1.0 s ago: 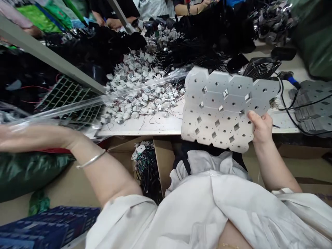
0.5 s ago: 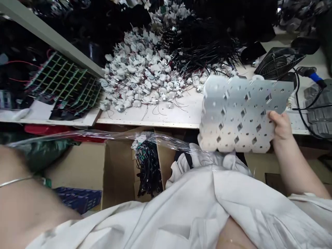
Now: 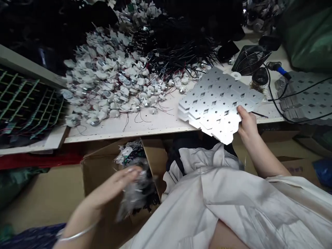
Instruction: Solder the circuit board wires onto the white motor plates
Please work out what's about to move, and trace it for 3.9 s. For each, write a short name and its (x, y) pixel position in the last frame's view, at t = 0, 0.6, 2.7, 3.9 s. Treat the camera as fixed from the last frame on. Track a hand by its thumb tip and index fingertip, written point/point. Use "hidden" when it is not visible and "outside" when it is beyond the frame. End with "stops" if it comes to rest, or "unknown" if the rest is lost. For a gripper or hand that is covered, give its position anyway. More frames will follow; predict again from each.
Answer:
clear plastic wrap: (136, 192) (244, 155) (258, 128) (282, 98)
stack of white and silver circuit board panels: (218, 104) (208, 105) stops
left hand: (140, 172)/(142, 172) (254, 165)/(253, 158) (258, 142)/(254, 145) (236, 128)/(235, 126)
right hand: (236, 104)/(238, 107) (231, 109)/(233, 115) (291, 160)/(274, 162) (260, 104)/(261, 105)

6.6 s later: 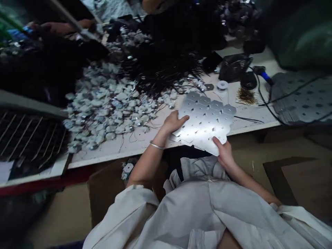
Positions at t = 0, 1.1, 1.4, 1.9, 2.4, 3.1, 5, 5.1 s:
stack of white and silver circuit board panels: (204, 122) outside outside outside outside outside (327, 101) (327, 101)
left hand: (186, 117)/(180, 115) (282, 170)/(283, 155) (259, 174)/(261, 170) (237, 161)/(237, 160) (233, 164)/(232, 165) (231, 163)/(231, 164) (273, 161)/(277, 162) (279, 154)/(283, 151)
right hand: (212, 137)/(215, 134) outside outside outside outside outside outside outside

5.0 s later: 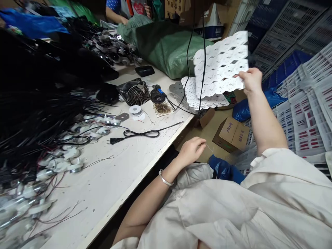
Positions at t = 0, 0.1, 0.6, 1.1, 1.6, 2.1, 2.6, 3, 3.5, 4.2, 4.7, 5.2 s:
thin bunch of white LED board panels: (222, 66) (247, 51) (179, 111) (61, 172) (90, 164) (85, 172) (88, 186) (99, 179) (125, 152) (112, 165) (103, 164) (114, 166)
two-row section of white LED boards: hidden hidden hidden hidden hidden hidden hidden hidden (76, 204) (61, 208) stops
left hand: (204, 145)/(207, 143) (201, 139)/(203, 135) (159, 143)/(154, 133) (38, 211)/outside (65, 206)/(19, 210) (62, 207)/(63, 205) (18, 230)/(53, 214) (37, 218)/(63, 205) (66, 205)/(27, 220) (106, 177)/(99, 173) (104, 177)/(97, 181) (100, 182)/(111, 176)
right hand: (237, 74)/(237, 73) (261, 73)/(264, 69) (214, 139)/(217, 128) (99, 177)/(93, 157) (123, 168)/(129, 156) (114, 164)/(123, 158) (114, 158)/(122, 160) (111, 162)/(122, 163) (123, 150)/(128, 150) (111, 169)/(119, 162) (107, 172)/(119, 165) (121, 164)/(130, 168)

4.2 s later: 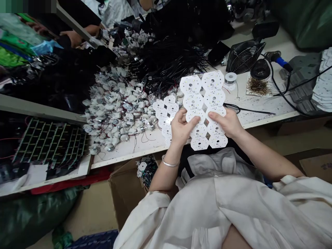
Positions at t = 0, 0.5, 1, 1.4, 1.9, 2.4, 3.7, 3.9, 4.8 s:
thin bunch of white LED board panels: (204, 111) (203, 105) (207, 112) (210, 108) (222, 105) (214, 107) (218, 121) (215, 122) (216, 130)
left hand: (200, 116)/(193, 111) (201, 116)/(193, 116) (199, 116)/(199, 118) (205, 109)/(201, 111) (207, 104)/(204, 107) (215, 110)/(207, 107) (207, 125)/(207, 116) (206, 126)/(202, 117) (213, 134)/(208, 129)
right hand: (206, 113)/(206, 111) (206, 113)/(208, 114) (216, 114)/(212, 121) (215, 107)/(213, 110) (216, 105)/(214, 107) (220, 104)/(214, 111) (224, 121)/(224, 108) (218, 123)/(222, 117) (218, 130)/(229, 128)

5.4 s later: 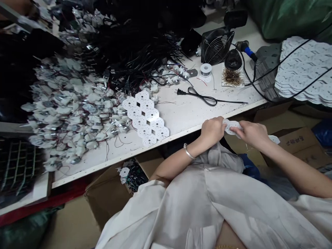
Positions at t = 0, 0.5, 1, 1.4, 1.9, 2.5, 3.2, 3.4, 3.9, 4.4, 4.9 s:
thin bunch of white LED board panels: (241, 130) (279, 145) (222, 120) (211, 120) (219, 123) (218, 120) (221, 126) (220, 125) (219, 128) (222, 125) (236, 123)
left hand: (223, 126)/(221, 124) (271, 135)/(266, 132) (215, 115)/(211, 113) (196, 114)/(196, 110) (209, 114)/(209, 110) (212, 111)/(207, 109) (198, 75)/(193, 69) (209, 110)/(205, 96) (212, 125)/(205, 116) (211, 123)/(205, 121) (200, 85)/(197, 87)
right hand: (230, 130)/(239, 134) (273, 139)/(275, 144) (220, 118)/(224, 120) (204, 118)/(212, 121) (214, 120)/(224, 125) (212, 117)/(220, 121) (211, 116)/(220, 122) (209, 117)/(218, 122) (237, 124)/(230, 121) (230, 125)/(234, 124) (242, 120)/(245, 122)

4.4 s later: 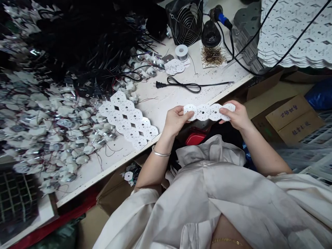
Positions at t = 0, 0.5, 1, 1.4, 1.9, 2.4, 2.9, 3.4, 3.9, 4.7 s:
thin bunch of white LED board panels: (209, 112) (223, 107) (209, 113) (214, 115) (205, 109) (199, 102) (176, 92) (165, 97) (175, 96) (192, 96)
small white hexagonal LED boards: hidden (174, 69) (188, 69) stops
small white hexagonal LED boards: hidden hidden hidden hidden hidden hidden hidden (190, 52) (197, 60) (197, 60)
left hand: (197, 112)/(191, 111) (178, 72)/(176, 75) (204, 115)/(197, 108) (204, 114)/(200, 109) (202, 109)/(197, 106) (193, 105)/(189, 103) (169, 95)/(167, 95) (162, 97)/(159, 99) (173, 97)/(169, 98) (191, 94)/(187, 95)
right hand: (217, 110)/(222, 108) (228, 102)/(233, 103) (214, 113)/(216, 110) (215, 112)/(221, 113) (219, 101)/(213, 106) (206, 95)/(208, 100) (177, 73)/(184, 86) (176, 52)/(187, 55) (173, 95)/(181, 96) (189, 90)/(194, 93)

